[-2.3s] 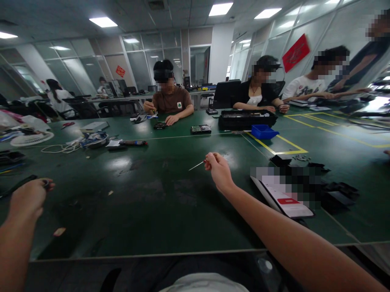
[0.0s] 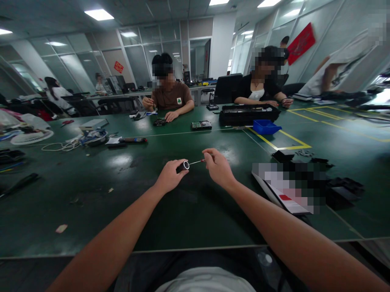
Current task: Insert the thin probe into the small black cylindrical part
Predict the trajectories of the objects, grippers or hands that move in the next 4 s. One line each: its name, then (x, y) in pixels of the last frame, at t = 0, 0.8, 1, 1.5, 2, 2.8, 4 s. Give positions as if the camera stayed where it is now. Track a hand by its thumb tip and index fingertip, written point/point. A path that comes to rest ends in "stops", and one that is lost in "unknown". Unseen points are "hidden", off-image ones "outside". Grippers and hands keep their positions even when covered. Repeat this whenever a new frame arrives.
right hand: (205, 153)/(201, 154) (209, 148)/(206, 154) (212, 148)/(210, 154) (207, 149)/(205, 155) (203, 153)/(201, 160) (209, 151)/(206, 156) (203, 154)/(200, 160)

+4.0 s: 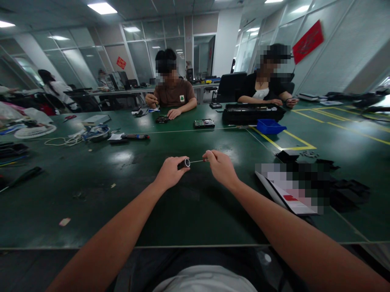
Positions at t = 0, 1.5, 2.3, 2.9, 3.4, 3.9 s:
thin metal probe with red handle: (200, 161) (208, 152) stops
small black cylindrical part: (185, 163) (189, 166) (195, 169) (154, 152) (75, 162) (56, 177)
left hand: (189, 168)/(190, 159) (191, 170)/(194, 162) (198, 173)/(196, 172) (154, 148)/(157, 146) (66, 158)/(73, 156) (39, 173)/(51, 171)
right hand: (207, 152)/(203, 158) (220, 145)/(216, 148) stops

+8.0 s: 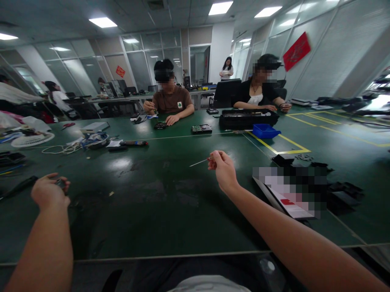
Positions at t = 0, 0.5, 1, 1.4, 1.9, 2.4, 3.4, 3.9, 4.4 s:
small black cylindrical part: hidden (58, 185) (95, 172) (126, 160) (185, 169) (186, 170) stops
right hand: (214, 151)/(210, 156) (213, 151)/(209, 156) (213, 150)/(210, 155) (208, 151)/(208, 160) (213, 151)/(210, 156) (207, 154)/(206, 157) (204, 157)/(202, 164) (205, 158)/(203, 157) (215, 152)/(212, 158)

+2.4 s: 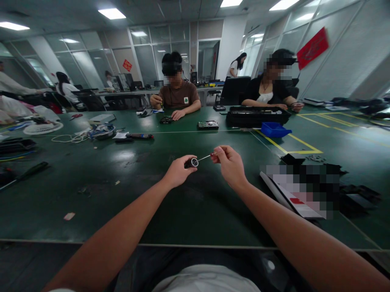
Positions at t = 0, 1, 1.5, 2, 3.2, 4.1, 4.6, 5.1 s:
small black cylindrical part: (192, 163) (191, 163) (191, 163) (194, 164) (193, 165) (199, 175) (172, 157) (116, 157)
left hand: (196, 169)/(198, 157) (195, 168)/(198, 158) (195, 168)/(197, 158) (198, 169)/(200, 159) (196, 170)/(197, 162) (205, 179)/(204, 175) (181, 154)/(183, 151) (118, 151)/(119, 150)
right hand: (217, 147)/(214, 150) (213, 150)/(210, 157) (214, 151)/(211, 150) (224, 146)/(220, 152) (218, 147)/(216, 152) stops

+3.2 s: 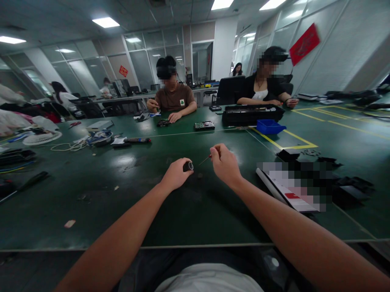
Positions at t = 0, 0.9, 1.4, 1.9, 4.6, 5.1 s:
small black cylindrical part: (189, 166) (196, 176) (169, 160) (113, 163) (30, 192) (34, 191)
left hand: (192, 171)/(193, 164) (201, 180)/(201, 176) (177, 157)/(179, 153) (115, 157)/(116, 156) (30, 192)/(30, 186) (40, 186)/(39, 184)

